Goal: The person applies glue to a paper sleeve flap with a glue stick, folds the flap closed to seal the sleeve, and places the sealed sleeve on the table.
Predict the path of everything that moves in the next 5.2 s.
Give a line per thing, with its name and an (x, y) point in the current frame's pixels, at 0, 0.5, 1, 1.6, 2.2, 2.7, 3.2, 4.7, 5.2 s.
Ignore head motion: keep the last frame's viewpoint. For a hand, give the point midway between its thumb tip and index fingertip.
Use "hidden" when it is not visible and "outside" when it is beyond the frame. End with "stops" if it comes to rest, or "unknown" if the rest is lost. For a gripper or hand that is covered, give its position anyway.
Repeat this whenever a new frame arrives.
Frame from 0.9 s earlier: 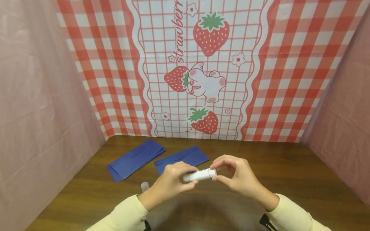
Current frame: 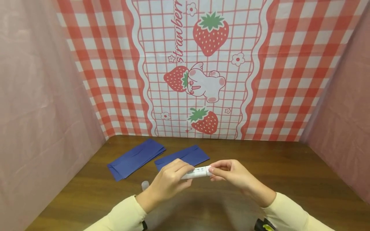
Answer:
white glue stick: (197, 173) (195, 174) (195, 181) (196, 178) (204, 176) (216, 167) (214, 169) (202, 175) (199, 178)
translucent glue stick cap: (145, 185) (145, 185) (145, 185) (145, 185) (145, 185) (146, 186) (155, 180) (189, 166) (188, 170)
left hand: (196, 172) (196, 175) (196, 182) (198, 179) (181, 171) (150, 182) (158, 177) (190, 165) (189, 168)
right hand: (211, 168) (211, 170) (210, 177) (203, 175) (211, 174) (218, 170) (217, 170) (206, 177) (204, 180)

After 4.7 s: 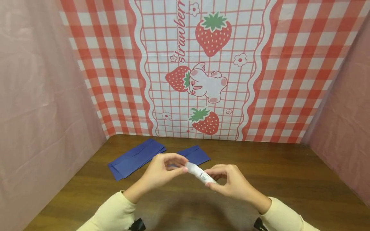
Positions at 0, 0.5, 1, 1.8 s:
white glue stick: (202, 176) (200, 179) (196, 183) hidden
translucent glue stick cap: (190, 167) (188, 171) (186, 174) hidden
left hand: (191, 165) (190, 169) (188, 172) unknown
right hand: (207, 178) (205, 181) (198, 184) unknown

